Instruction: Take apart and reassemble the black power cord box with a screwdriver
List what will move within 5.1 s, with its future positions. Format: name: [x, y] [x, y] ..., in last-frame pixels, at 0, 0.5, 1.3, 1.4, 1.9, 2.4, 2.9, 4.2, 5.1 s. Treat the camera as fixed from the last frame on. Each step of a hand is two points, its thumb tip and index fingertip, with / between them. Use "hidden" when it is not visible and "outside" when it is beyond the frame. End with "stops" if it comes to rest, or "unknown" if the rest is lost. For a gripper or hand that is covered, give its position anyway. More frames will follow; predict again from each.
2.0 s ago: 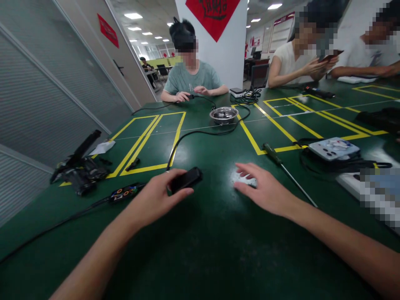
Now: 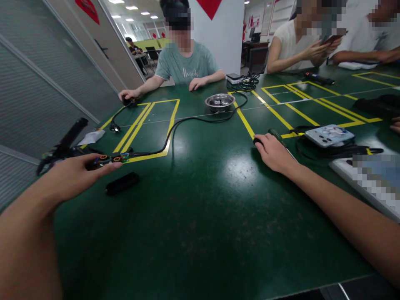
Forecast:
black box bottom shell: [123, 183] [123, 183] [213, 172] [221, 184] [230, 203] stops
black power cord with circuit board: [111, 159] [99, 146] [144, 150] [164, 156] [225, 196] [227, 197] stops
left hand: [125, 163]/[110, 161] [113, 150]/[92, 149] [156, 153]/[150, 157] [176, 160]/[169, 163] [227, 210]/[221, 190] [227, 216]/[230, 190] [226, 212]/[231, 193] [226, 212]/[229, 197] [210, 202]/[210, 205]
right hand: [257, 144]/[254, 138] [178, 185]/[170, 176] [219, 178]/[215, 173] [231, 193]/[221, 185] [247, 200]/[240, 188] [247, 199]/[243, 193] [251, 198]/[246, 196] [251, 200]/[247, 201] [250, 201]/[246, 201]

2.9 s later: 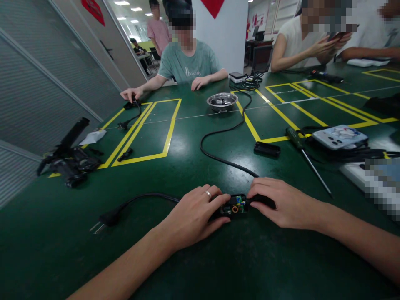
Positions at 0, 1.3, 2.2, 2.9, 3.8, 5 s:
black box top cover: [267, 149] [267, 149] [267, 149] [268, 151] [272, 164] [255, 190]
left hand: [227, 219]/[232, 199] [226, 220]/[230, 203] [210, 209]/[210, 211] [210, 210]/[207, 212] stops
right hand: [254, 205]/[248, 203] [254, 207]/[249, 207] [253, 208]/[249, 207] [269, 162]/[267, 153] [276, 170]/[272, 164] [258, 202]/[249, 173]

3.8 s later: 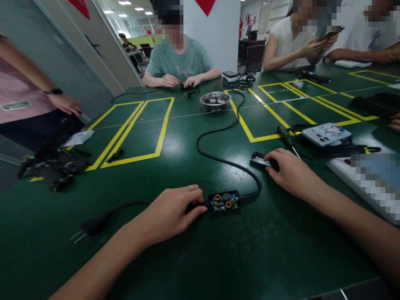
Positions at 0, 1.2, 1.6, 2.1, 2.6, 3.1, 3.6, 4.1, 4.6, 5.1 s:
black box top cover: [264, 162] [247, 187] [246, 185] [240, 185] [225, 198] [223, 199] [221, 196] [224, 194] [230, 195] [230, 195]
black box bottom shell: [224, 209] [224, 209] [224, 209] [224, 209] [224, 209] [224, 209] [221, 207] [225, 205] [234, 206] [234, 206]
left hand: [204, 208]/[200, 210] [205, 208]/[200, 209] [205, 207]/[200, 209] [205, 208]/[200, 209] [205, 208]/[200, 210] [204, 209]/[200, 209] [217, 211]/[223, 191] [221, 211]/[226, 187] [223, 218]/[230, 197] [219, 212]/[238, 197]
right hand: [268, 167]/[264, 161] [249, 198]/[241, 170] [250, 196]/[240, 169] [246, 204]/[232, 172] [236, 211]/[221, 198] [232, 211]/[218, 201] [233, 216]/[223, 191] [238, 204]/[226, 188] [276, 142]/[279, 140] [279, 146]/[288, 142]

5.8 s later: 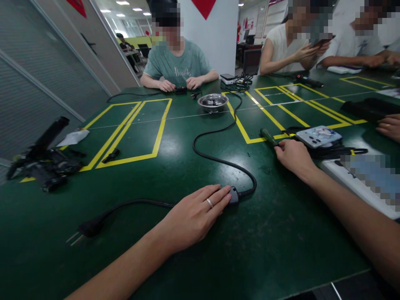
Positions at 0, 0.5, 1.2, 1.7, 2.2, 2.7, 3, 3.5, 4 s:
green-handled screwdriver: [279, 148] [306, 131] [303, 135] [302, 135] [298, 141] [296, 147] [294, 148] stops
small black screw: [248, 155] [248, 155] [250, 156] [250, 157] [237, 181] [235, 187] [235, 189] [234, 189] [236, 191]
right hand: [276, 147]/[277, 149] [296, 126]/[300, 121] [297, 127]/[292, 129] [299, 127]/[293, 128] [299, 134]/[290, 137] [298, 140]/[289, 141] [295, 143]/[286, 145] [297, 144]/[288, 146] [297, 145]/[287, 146]

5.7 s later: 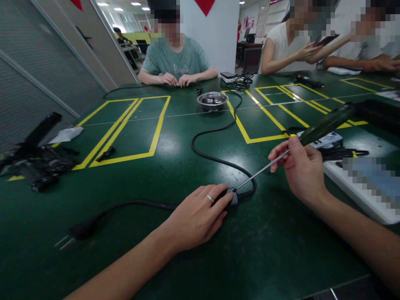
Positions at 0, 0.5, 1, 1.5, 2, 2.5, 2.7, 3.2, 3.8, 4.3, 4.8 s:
green-handled screwdriver: [295, 147] [292, 147] [298, 150] [292, 147] [297, 151] [294, 147] [300, 153] [296, 148] [323, 146] [333, 149] [333, 149]
left hand: [222, 212]/[234, 197] [223, 212]/[234, 196] [223, 212]/[234, 196] [222, 212]/[233, 196] [223, 212]/[234, 196] [223, 212]/[234, 195] [223, 212]/[234, 195] [224, 212]/[235, 195] [223, 212]/[234, 194] [219, 219]/[224, 190] [204, 212]/[210, 187]
right hand: [292, 139]/[277, 152] [296, 141]/[277, 142] [293, 140]/[281, 148] [296, 139]/[282, 145] [300, 137]/[286, 142] [296, 137]/[285, 147] [293, 137]/[289, 153] [300, 138]/[289, 138] [330, 129]/[315, 133] [328, 138]/[316, 139] [338, 135]/[323, 137]

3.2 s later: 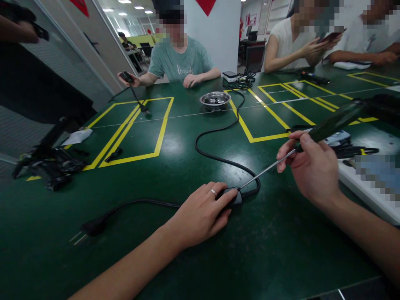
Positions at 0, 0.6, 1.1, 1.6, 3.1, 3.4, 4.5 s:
green-handled screwdriver: [300, 147] [329, 144] [339, 147] [339, 147] [273, 161] [271, 161] [276, 162]
small black screw: hidden hidden [276, 173] [271, 175] [215, 201] stops
left hand: [228, 211]/[238, 193] [227, 211]/[238, 192] [223, 218]/[228, 189] [208, 211]/[214, 186] [218, 210]/[221, 190] stops
right hand: [304, 136]/[293, 137] [335, 126]/[320, 131] [333, 135]/[321, 137] [344, 132]/[329, 134] [279, 150]/[270, 154] [278, 150]/[269, 154] [283, 158]/[275, 153]

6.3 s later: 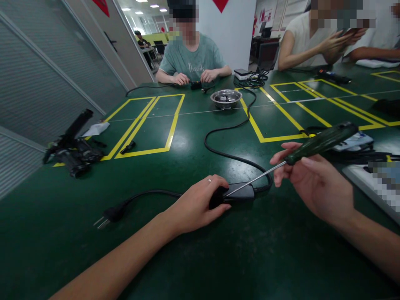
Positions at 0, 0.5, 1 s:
right hand: [301, 158]/[287, 148] [296, 155]/[290, 162] [306, 154]/[287, 142]

